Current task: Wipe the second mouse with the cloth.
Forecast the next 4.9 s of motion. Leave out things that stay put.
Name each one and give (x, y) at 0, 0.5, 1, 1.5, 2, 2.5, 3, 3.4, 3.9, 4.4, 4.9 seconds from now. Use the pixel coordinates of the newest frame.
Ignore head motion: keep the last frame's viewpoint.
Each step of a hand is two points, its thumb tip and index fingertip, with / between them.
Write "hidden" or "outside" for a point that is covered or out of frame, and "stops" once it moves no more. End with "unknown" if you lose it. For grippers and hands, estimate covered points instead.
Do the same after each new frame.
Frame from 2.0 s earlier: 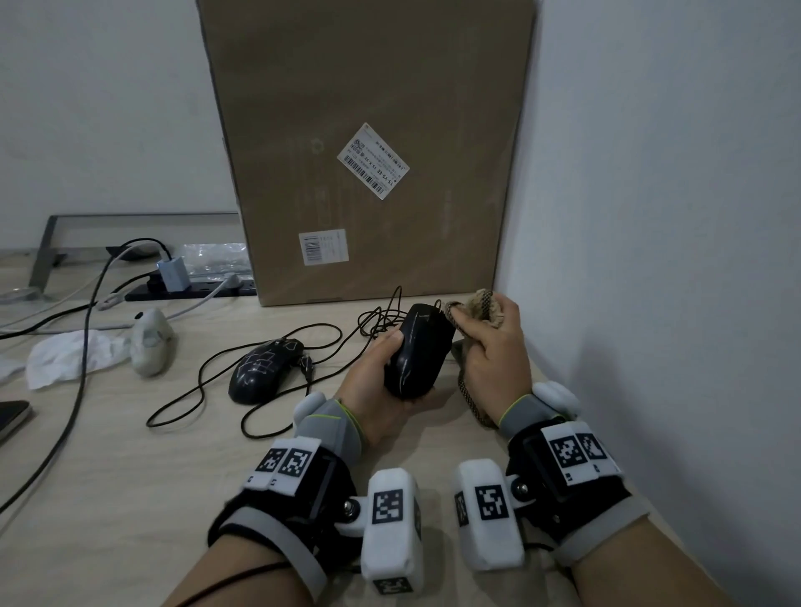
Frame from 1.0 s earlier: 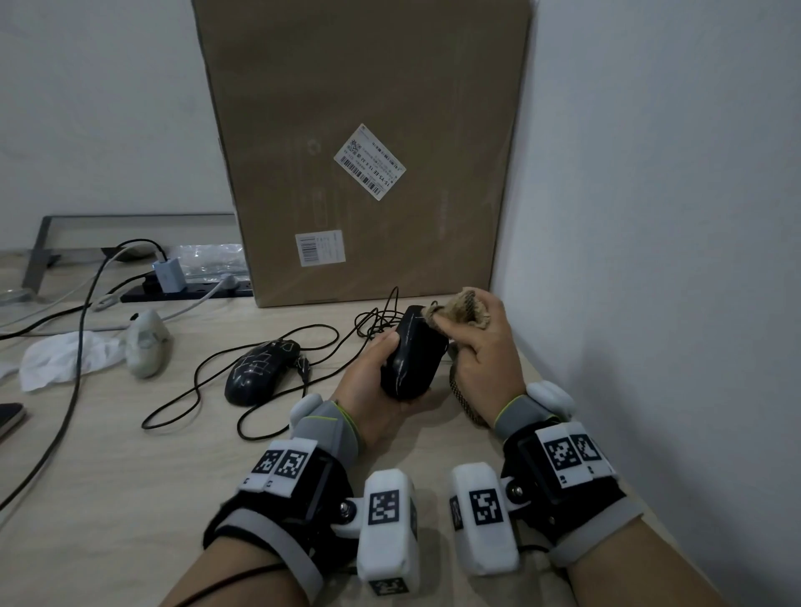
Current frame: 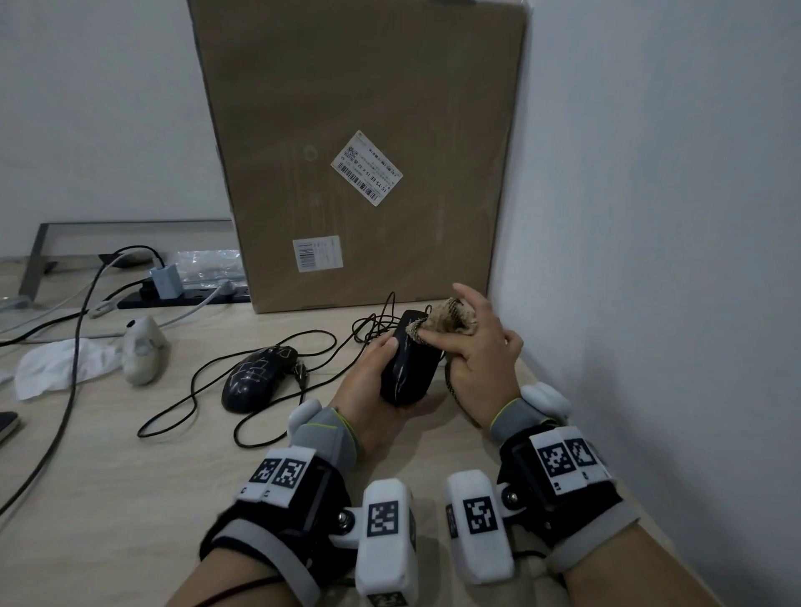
plain black wired mouse: (412, 359) (417, 362) (415, 355) (384, 341) (386, 339) (368, 334) (405, 344) (410, 346) (389, 333) (395, 327) (373, 332)
tan woven cloth: (451, 320) (451, 313) (457, 306) (427, 320) (396, 337) (446, 320) (481, 300) (450, 310) (454, 315) (441, 340) (431, 326)
left hand: (399, 341)/(415, 331) (404, 342)/(421, 326) (398, 335)/(415, 323) (362, 322)/(390, 320) (350, 326)/(389, 316) (348, 326)/(373, 314) (386, 334)/(407, 319) (403, 342)/(417, 314) (382, 330)/(394, 307) (384, 323)/(399, 316) (366, 328)/(383, 323)
right hand: (456, 357)/(413, 326) (453, 347)/(417, 318) (459, 351)/(424, 303) (427, 348)/(390, 320) (417, 373)/(362, 363) (445, 351)/(415, 324) (472, 338)/(456, 280) (449, 353)/(419, 297) (445, 348)/(422, 309) (394, 361)/(409, 324) (412, 352)/(399, 318)

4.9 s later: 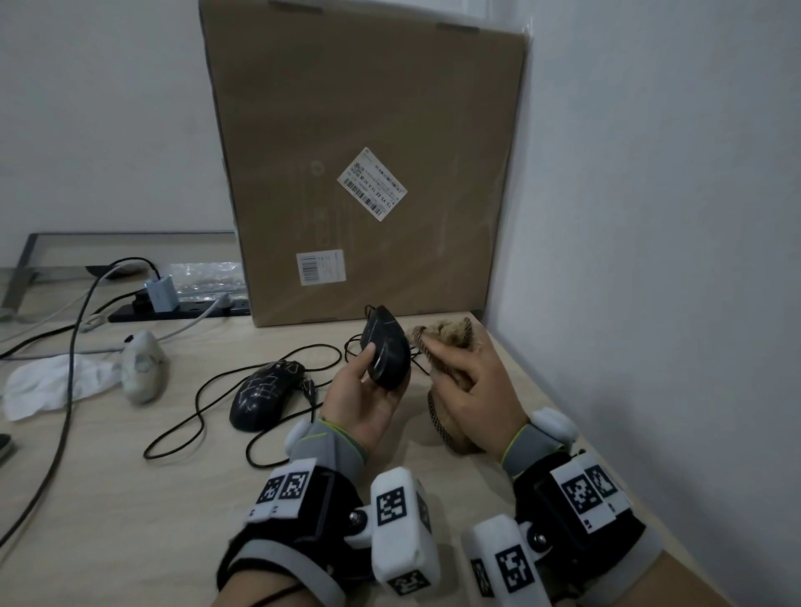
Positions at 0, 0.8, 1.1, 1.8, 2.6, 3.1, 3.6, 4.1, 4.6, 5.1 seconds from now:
plain black wired mouse: (387, 348) (413, 373) (385, 349) (395, 353) (433, 376) (406, 368) (398, 366) (430, 380) (404, 368) (436, 382)
tan woven cloth: (448, 342) (449, 338) (428, 347) (447, 340) (478, 338) (441, 345) (423, 355) (468, 337) (417, 354) (466, 330)
left hand: (380, 343)/(397, 339) (410, 358)/(430, 363) (388, 346)/(407, 346) (388, 342)/(410, 344) (427, 354)/(444, 338) (395, 344)/(425, 338) (379, 342)/(419, 339) (420, 358)/(447, 352) (388, 349)/(425, 341) (438, 369)/(445, 336)
right hand: (429, 368)/(417, 334) (451, 369)/(418, 334) (437, 378)/(397, 354) (456, 372)/(415, 345) (473, 370)/(451, 329) (450, 382)/(411, 349) (440, 389)/(394, 364) (468, 369)/(437, 327) (437, 388)/(388, 359) (439, 356)/(439, 313)

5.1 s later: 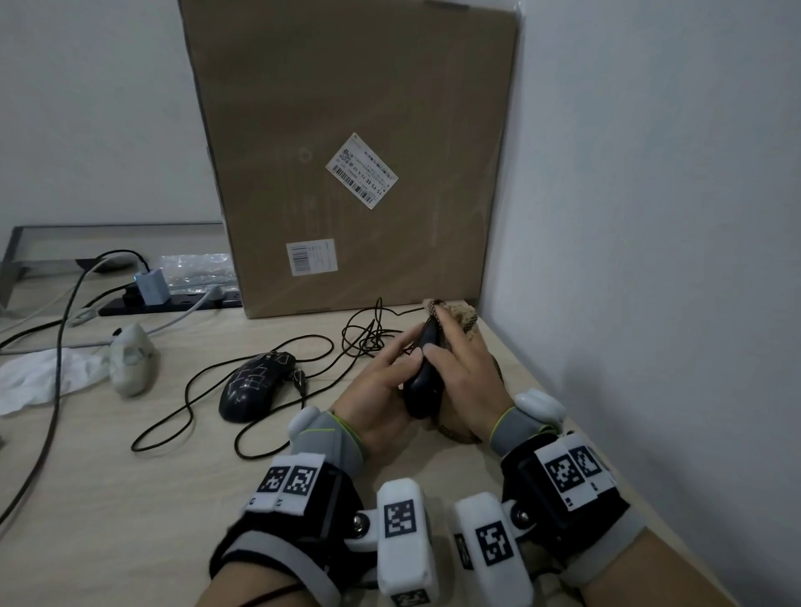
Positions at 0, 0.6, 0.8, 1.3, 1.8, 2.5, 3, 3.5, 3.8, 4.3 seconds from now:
plain black wired mouse: (425, 370) (391, 340) (358, 326) (382, 338) (397, 326) (394, 359) (380, 321) (295, 243) (352, 305) (395, 339)
tan woven cloth: (456, 318) (417, 333) (400, 343) (423, 350) (437, 395) (432, 368) (443, 383) (436, 391) (446, 385) (443, 404)
left hand: (427, 358)/(435, 324) (384, 328)/(406, 328) (350, 316)/(407, 328) (389, 325)/(424, 329) (392, 338)/(386, 310) (401, 328)/(419, 343) (381, 286)/(392, 302) (276, 222)/(292, 225) (346, 281)/(363, 279) (384, 320)/(413, 319)
right hand: (428, 344)/(429, 301) (388, 378)/(391, 328) (382, 388)/(373, 355) (391, 375)/(399, 310) (416, 346)/(423, 328) (432, 333)/(424, 298) (438, 322)/(422, 310) (422, 345)/(417, 324) (444, 333)/(440, 314) (426, 356)/(414, 339)

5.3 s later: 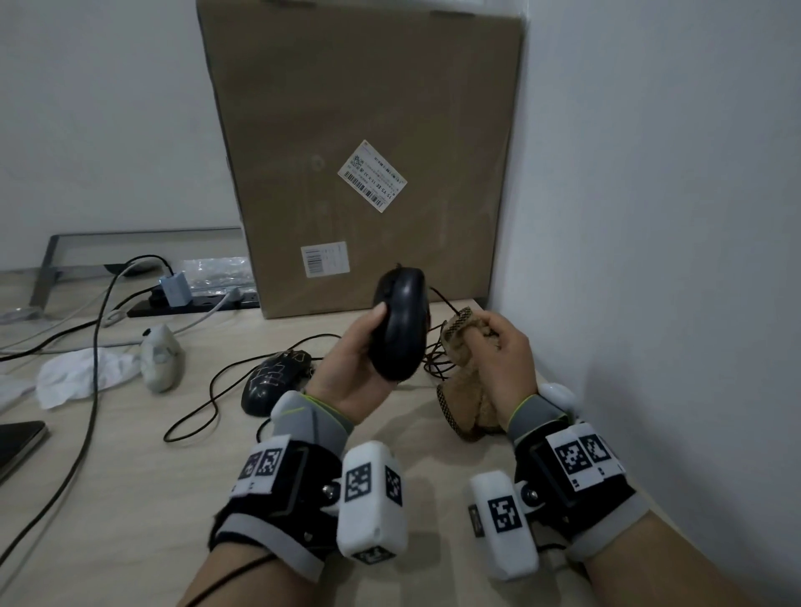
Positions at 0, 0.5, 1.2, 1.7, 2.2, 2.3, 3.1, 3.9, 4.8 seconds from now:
plain black wired mouse: (399, 323) (403, 322) (368, 312) (417, 337) (392, 324) (387, 316) (348, 311) (390, 328) (395, 333)
tan woven cloth: (464, 380) (459, 403) (472, 382) (467, 396) (462, 387) (459, 389) (474, 383) (462, 408) (468, 395)
left hand: (385, 309)/(413, 298) (385, 305)/(416, 295) (357, 296)/(376, 288) (405, 318)/(432, 318) (384, 302)/(405, 299) (374, 298)/(397, 294) (339, 293)/(353, 290) (380, 304)/(403, 300) (390, 310)/(409, 311)
right hand: (464, 331)/(454, 326) (427, 350)/(420, 345) (470, 325)/(464, 319) (446, 326)/(443, 324) (439, 341)/(442, 321) (436, 349)/(436, 328) (469, 330)/(463, 330) (430, 359)/(421, 354) (462, 332)/(456, 327)

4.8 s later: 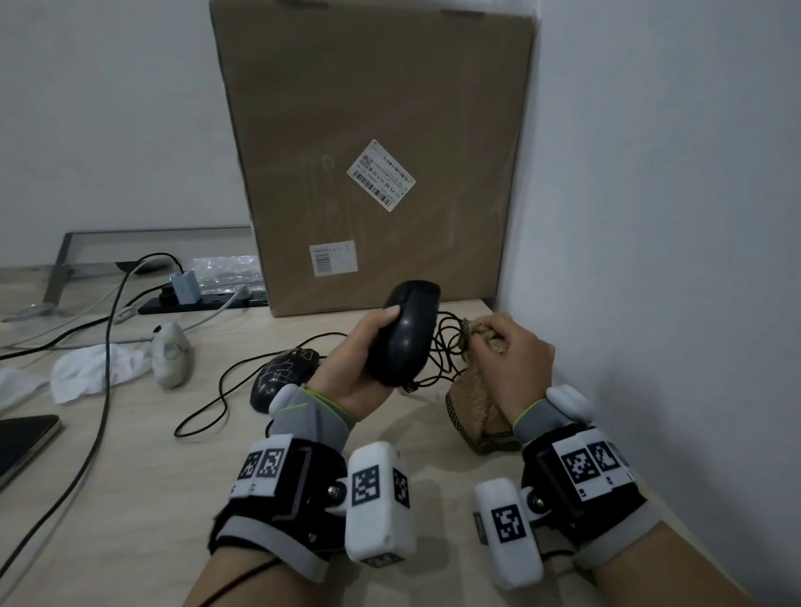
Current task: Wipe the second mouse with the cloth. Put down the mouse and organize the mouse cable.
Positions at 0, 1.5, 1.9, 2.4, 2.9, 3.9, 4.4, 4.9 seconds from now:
plain black wired mouse: (404, 332) (414, 336) (411, 344) (337, 308) (401, 353) (422, 382) (414, 393) (414, 393)
tan woven cloth: (477, 394) (477, 409) (472, 409) (477, 388) (489, 377) (491, 384) (480, 400) (473, 399)
left hand: (400, 309)/(418, 310) (410, 316)/(427, 314) (407, 318)/(424, 321) (327, 287)/(337, 282) (404, 328)/(417, 331) (435, 349)/(426, 358) (426, 321)/(429, 325) (385, 316)/(397, 329)
right hand: (471, 332)/(465, 326) (453, 342)/(452, 336) (442, 356)/(445, 351) (475, 333)/(471, 326) (494, 315)/(487, 314) (493, 318)/(487, 319) (459, 343)/(454, 346) (448, 357)/(443, 329)

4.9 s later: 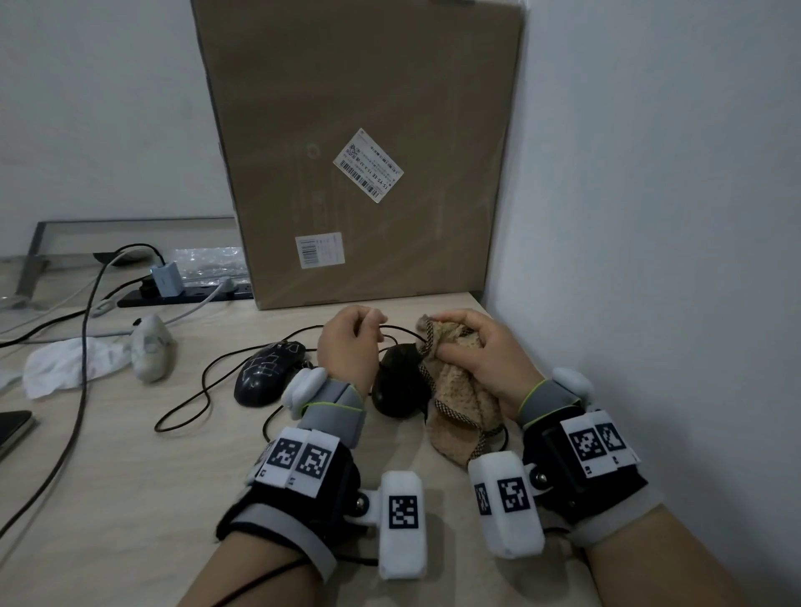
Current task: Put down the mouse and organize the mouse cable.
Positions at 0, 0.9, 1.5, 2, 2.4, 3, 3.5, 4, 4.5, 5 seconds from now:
tan woven cloth: (459, 390) (488, 347) (437, 377) (481, 362) (466, 387) (467, 385) (466, 373) (468, 363) (435, 353) (468, 345)
left hand: (371, 308)/(384, 321) (369, 299)/(381, 322) (400, 313)/(411, 330) (313, 311)/(324, 307) (427, 322)/(435, 307) (292, 281)/(327, 282) (416, 325)/(424, 332) (380, 302)/(381, 320) (403, 332)/(407, 344) (280, 276)/(284, 272)
right hand: (435, 349)/(430, 321) (493, 301)/(502, 276) (427, 333)/(418, 310) (477, 309)/(477, 295) (434, 334)/(430, 330) (441, 351)/(441, 331) (454, 329)/(453, 309) (467, 312)/(475, 286) (427, 325)/(410, 297) (476, 324)/(472, 302)

